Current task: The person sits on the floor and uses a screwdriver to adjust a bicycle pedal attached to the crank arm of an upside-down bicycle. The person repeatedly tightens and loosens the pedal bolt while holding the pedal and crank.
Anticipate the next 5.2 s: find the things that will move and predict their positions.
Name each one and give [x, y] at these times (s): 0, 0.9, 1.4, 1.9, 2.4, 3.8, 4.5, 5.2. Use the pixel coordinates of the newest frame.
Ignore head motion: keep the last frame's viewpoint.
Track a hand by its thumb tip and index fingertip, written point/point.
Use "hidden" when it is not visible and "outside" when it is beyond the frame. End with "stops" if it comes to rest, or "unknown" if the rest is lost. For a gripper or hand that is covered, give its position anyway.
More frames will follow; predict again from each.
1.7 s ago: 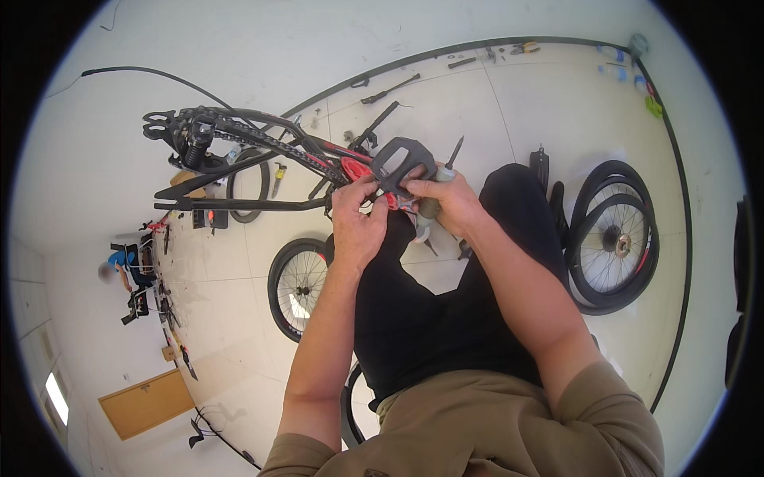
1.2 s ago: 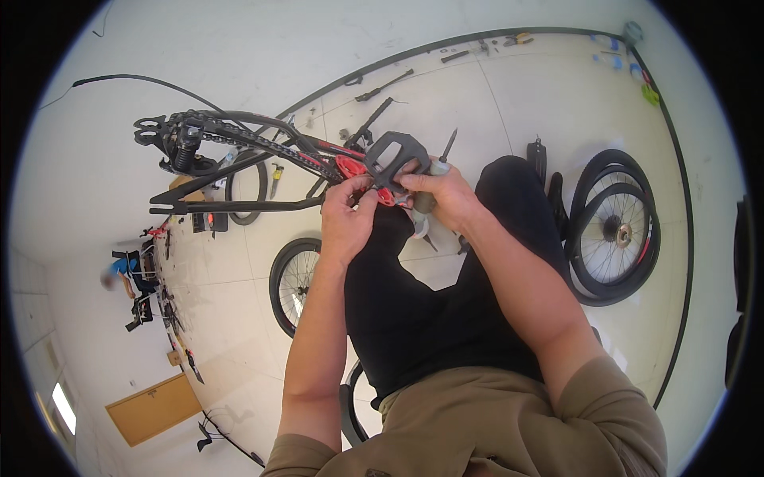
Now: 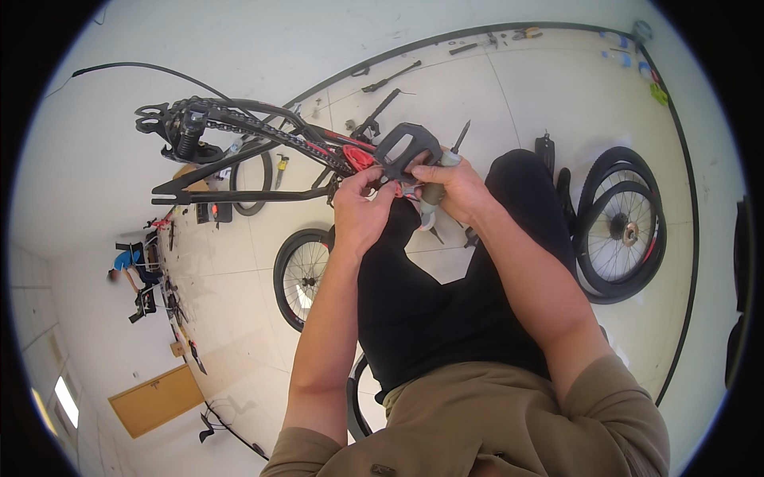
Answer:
black bicycle pedal: [406, 151] [406, 153] [409, 152] [417, 156] [421, 160] [410, 148] stops
right hand: [415, 168]/[419, 161] [412, 169]/[417, 157] [416, 166]/[416, 154] [416, 167]/[415, 163] [421, 175]/[413, 144] [412, 159]/[422, 159] [418, 156]/[420, 152] [419, 156]/[421, 150]

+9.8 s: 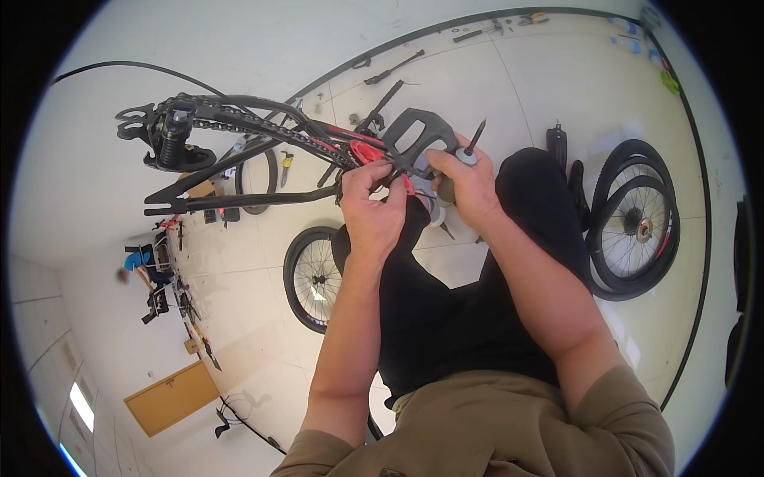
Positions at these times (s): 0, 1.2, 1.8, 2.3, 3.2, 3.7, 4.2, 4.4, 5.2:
black bicycle pedal: [419, 137] [415, 136] [416, 136] [423, 131] [448, 128] [448, 131] [459, 137] [462, 142] [454, 143]
gray-handled screwdriver: [464, 157] [463, 156] [463, 155] [471, 153] [471, 163] [473, 166] [485, 166] [488, 172] [484, 175]
left hand: [399, 183]/[390, 169] [397, 179]/[387, 166] [398, 188]/[384, 168] [397, 187]/[383, 168] [375, 199]/[355, 180] [379, 208]/[364, 189] [415, 192]/[398, 177] [418, 185]/[402, 172] [415, 181]/[388, 162]
right hand: [429, 152]/[429, 141] [428, 150]/[427, 147] [428, 152]/[429, 147] [437, 145]/[436, 141] [458, 135]/[457, 145] [459, 137]/[460, 148] [468, 139]/[470, 148] [470, 144]/[474, 152] [463, 149]/[469, 154]

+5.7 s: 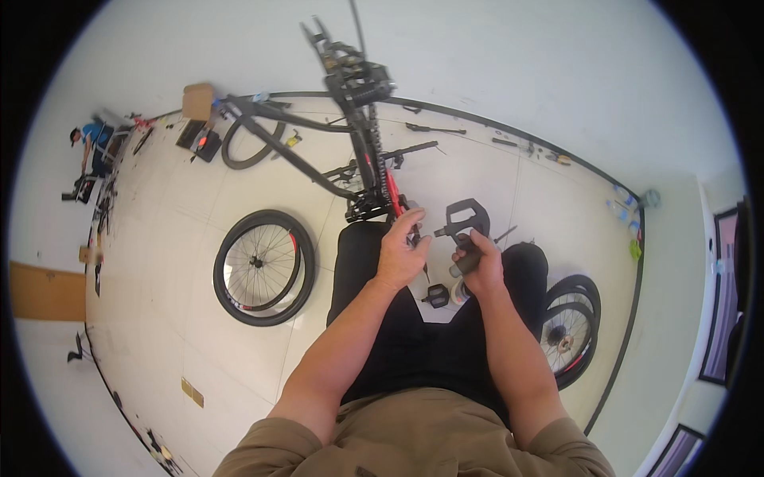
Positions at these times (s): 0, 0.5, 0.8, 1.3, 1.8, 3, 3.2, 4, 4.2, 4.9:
black bicycle pedal: [466, 221] [454, 218] [443, 217] [434, 217] [434, 218] [446, 226] stops
gray-handled screwdriver: [475, 256] [469, 252] [463, 249] [461, 241] [466, 239] [492, 237] stops
left hand: [429, 239]/[423, 212] [415, 241]/[409, 208] [406, 241]/[401, 210] [402, 240]/[398, 209] [402, 239]/[398, 210] [405, 241]/[408, 222] [404, 240]/[408, 222] [407, 241]/[409, 222] stops
right hand: [474, 230]/[469, 230] [467, 230]/[457, 228] [459, 229]/[448, 226] [449, 230]/[442, 224] [447, 233]/[447, 207] [475, 236]/[465, 210] [472, 236]/[463, 211] [477, 219]/[468, 217] [474, 220]/[464, 220] [478, 236]/[471, 215]

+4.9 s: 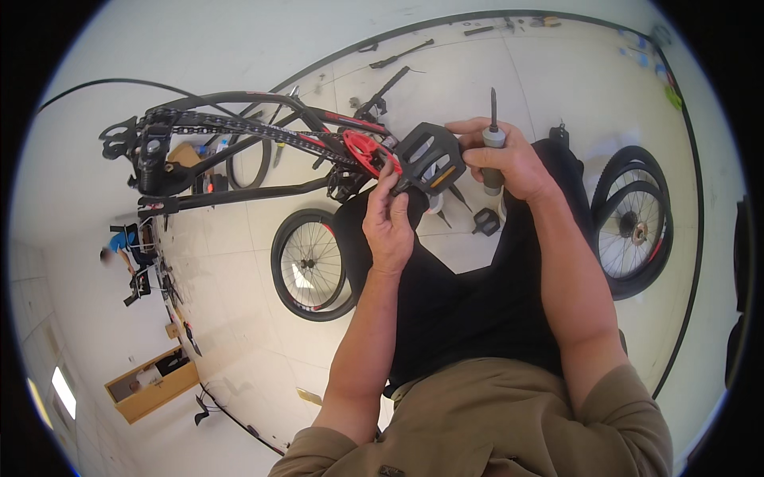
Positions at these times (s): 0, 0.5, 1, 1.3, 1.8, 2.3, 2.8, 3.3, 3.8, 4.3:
black bicycle pedal: [429, 157] [437, 156] [493, 150] [496, 158] [434, 171] [428, 171] [435, 173] [434, 168] [430, 170] [428, 173]
gray-handled screwdriver: [493, 143] [489, 143] [544, 142] [550, 154] [494, 154] [486, 156] stops
left hand: [404, 190]/[396, 168] [411, 196]/[406, 173] [456, 191]/[452, 170] [464, 199]/[457, 178] [409, 210]/[398, 189] [401, 209]/[389, 186] [417, 210]/[402, 186] [419, 203]/[405, 188] [414, 202]/[402, 189] [412, 206]/[399, 194]
right hand: [466, 155]/[450, 132] [457, 146]/[460, 140] [520, 139]/[513, 119] [534, 164]/[512, 129] [466, 152]/[457, 145] [452, 154]/[449, 138] [456, 162]/[454, 145] [460, 148]/[455, 140] [457, 150]/[451, 141] [452, 152]/[449, 147]

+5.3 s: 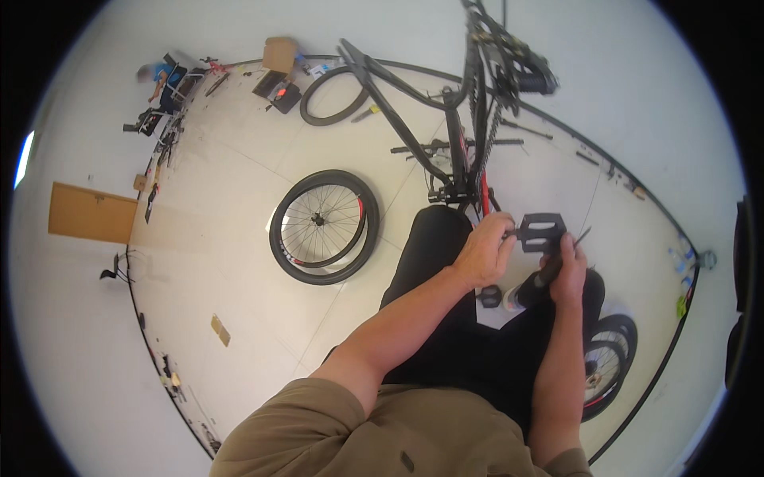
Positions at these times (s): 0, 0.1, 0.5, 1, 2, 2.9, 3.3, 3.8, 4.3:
black bicycle pedal: [541, 233] [540, 231] [546, 231] [546, 234] [519, 230] [522, 226] stops
gray-handled screwdriver: [555, 265] [554, 264] [557, 266] [556, 272] [548, 251] [547, 253] [547, 253] [548, 254] [553, 254]
left hand: [511, 240]/[511, 228] [511, 240]/[510, 228] [519, 240]/[517, 224] [517, 243]/[518, 227] [490, 238]/[492, 223] stops
right hand: [565, 234]/[556, 235] [566, 236]/[556, 237] [573, 234]/[563, 239] [573, 239]/[562, 243] [545, 235]/[539, 219] [548, 230]/[539, 219] [551, 228]/[538, 222] [550, 226]/[535, 225] [551, 232]/[539, 223]

